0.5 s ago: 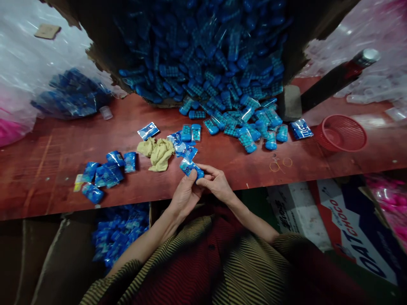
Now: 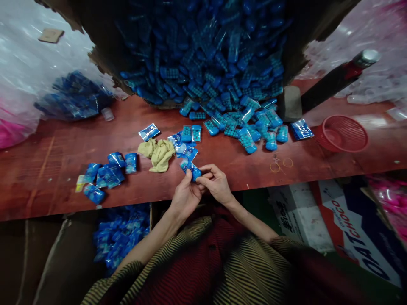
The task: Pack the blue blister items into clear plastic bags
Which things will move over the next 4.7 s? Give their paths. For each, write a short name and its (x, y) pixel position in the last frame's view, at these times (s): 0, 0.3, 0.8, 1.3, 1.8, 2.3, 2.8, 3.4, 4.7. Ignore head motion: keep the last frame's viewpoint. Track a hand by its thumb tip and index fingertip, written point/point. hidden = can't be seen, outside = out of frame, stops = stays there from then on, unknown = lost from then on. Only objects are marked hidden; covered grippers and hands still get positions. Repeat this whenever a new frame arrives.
blue blister bottle with printed sleeve: (191, 169) (191, 169) (180, 156) (177, 155) (177, 154) (180, 168) (181, 169) (186, 168) (185, 170)
left hand: (191, 170)/(202, 173) (193, 169)/(202, 171) (196, 170)/(197, 174) (182, 172)/(182, 174) (173, 157)/(169, 156) (182, 166)/(185, 164) (181, 167)/(185, 166) (186, 170)/(187, 168) (189, 170)/(184, 163)
right hand: (196, 180)/(198, 172) (200, 176)/(203, 167) (202, 170)/(199, 171) (182, 157)/(177, 146) (182, 156)/(178, 145) (188, 171)/(185, 156) (191, 172)/(186, 162) (179, 181)/(194, 151) (193, 173)/(191, 165)

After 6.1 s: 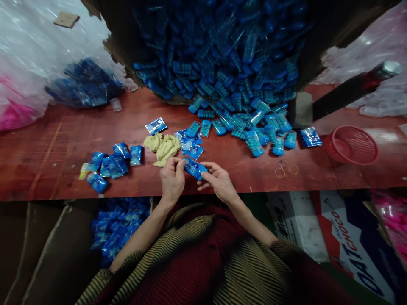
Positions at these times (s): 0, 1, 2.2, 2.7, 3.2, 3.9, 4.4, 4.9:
left hand: (184, 161)/(183, 166) (195, 164)/(192, 167) (205, 171)/(208, 169) (197, 163)/(205, 165) (196, 165)/(194, 162) (185, 162)/(185, 168) (187, 160)/(185, 168) (189, 159)/(185, 165)
right hand: (200, 173)/(199, 164) (196, 179)/(195, 165) (203, 185)/(198, 163) (203, 175)/(199, 163) (201, 174)/(200, 163) (199, 176)/(198, 163) (201, 173)/(199, 166) (199, 176)/(198, 165)

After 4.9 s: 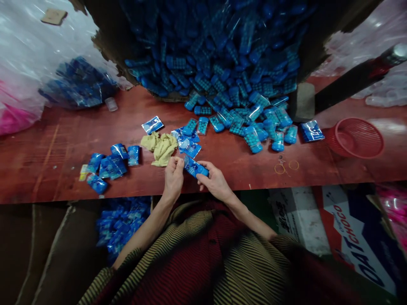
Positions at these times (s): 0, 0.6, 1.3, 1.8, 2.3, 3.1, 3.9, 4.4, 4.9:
blue blister bottle with printed sleeve: (196, 168) (192, 168) (194, 169) (197, 171) (199, 172) (193, 169) (193, 171) (187, 170) (114, 191)
left hand: (185, 159)/(182, 165) (192, 163)/(190, 161) (194, 165)/(197, 160) (200, 172)/(204, 167) (204, 171)/(213, 174) (191, 164)/(192, 165) (190, 166)/(193, 172) (186, 167)/(186, 168) (109, 173)/(86, 167)
right hand: (196, 175)/(195, 164) (198, 175)/(194, 162) (198, 182)/(201, 155) (202, 185)/(198, 158) (203, 183)/(198, 161) (196, 178)/(192, 160) (200, 178)/(190, 162) (192, 178)/(188, 162) (166, 166)/(166, 151)

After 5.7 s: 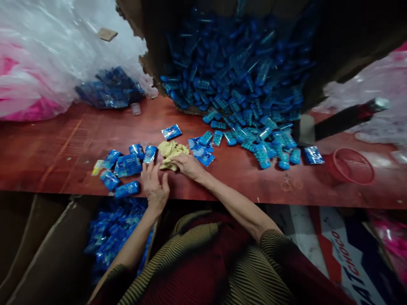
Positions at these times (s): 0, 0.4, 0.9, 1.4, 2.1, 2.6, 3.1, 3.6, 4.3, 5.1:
blue blister bottle: (205, 138) (205, 138) (205, 138) (205, 138) (205, 138) (204, 140) (223, 145) (226, 162) (226, 164) (223, 166)
blue printed plastic sleeve: (206, 158) (205, 160) (201, 168) (204, 170) (206, 167) (199, 170) (199, 168) (198, 169) (201, 170) (201, 171)
left hand: (166, 173)/(159, 162) (188, 168)/(183, 160) (202, 166)/(201, 165) (204, 165)/(203, 165) (209, 166)/(206, 166) (194, 167)/(195, 169) (193, 169)/(196, 171) (193, 169)/(196, 170) (196, 170)/(198, 174) (197, 167)/(198, 171)

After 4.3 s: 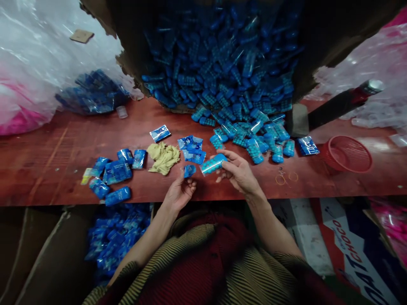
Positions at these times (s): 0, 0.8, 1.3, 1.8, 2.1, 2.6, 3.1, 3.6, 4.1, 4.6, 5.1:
blue blister bottle: (214, 164) (210, 166) (207, 173) (204, 176) (203, 176) (197, 175) (200, 177) (202, 179) (205, 179) (207, 181) (186, 175)
blue printed plastic sleeve: (189, 171) (190, 172) (190, 171) (191, 174) (190, 173) (186, 169) (188, 168) (198, 171) (204, 176) (207, 180) (186, 175)
left hand: (185, 172)/(187, 176) (185, 169)/(187, 173) (185, 169)/(190, 173) (187, 170)/(190, 171) (187, 169)/(186, 170) (191, 167)/(190, 170) (193, 169)/(194, 167) (200, 174)/(203, 171) (208, 182)/(212, 182) (211, 183)/(216, 189) (183, 172)/(191, 175)
right hand: (221, 161)/(218, 150) (215, 172)/(219, 159) (210, 183)/(215, 167) (209, 186)/(213, 171) (208, 190)/(213, 174) (203, 189)/(202, 177) (205, 185)/(207, 175) (203, 194)/(205, 164) (206, 196)/(200, 168) (206, 196)/(200, 172) (201, 191)/(196, 171)

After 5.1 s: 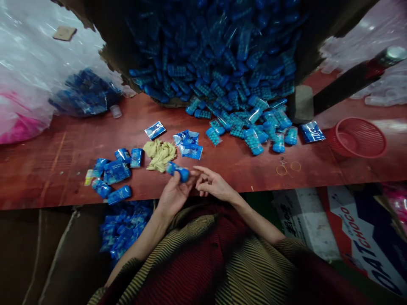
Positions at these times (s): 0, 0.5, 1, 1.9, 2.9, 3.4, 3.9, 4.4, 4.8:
blue blister bottle: (178, 172) (125, 169) stops
blue printed plastic sleeve: (178, 172) (125, 169) stops
blue printed plastic sleeve: (192, 152) (192, 152) (191, 150) (187, 158) (190, 167) (192, 163) (193, 166) (190, 165) (188, 168)
left hand: (177, 169)/(186, 171) (146, 165)/(150, 162) (171, 162)/(169, 156) (185, 161)/(185, 162) (192, 162)/(191, 160) (191, 159)/(192, 160) (192, 161)/(192, 163) (190, 163)/(188, 162) (185, 165)/(183, 164)
right hand: (196, 187)/(192, 167) (161, 166)/(159, 152) (187, 150)/(187, 143) (191, 164)/(190, 153) (193, 164)/(194, 168) (196, 158)/(198, 164) (195, 161)/(195, 167) (192, 165)/(193, 165) (203, 142)/(208, 137)

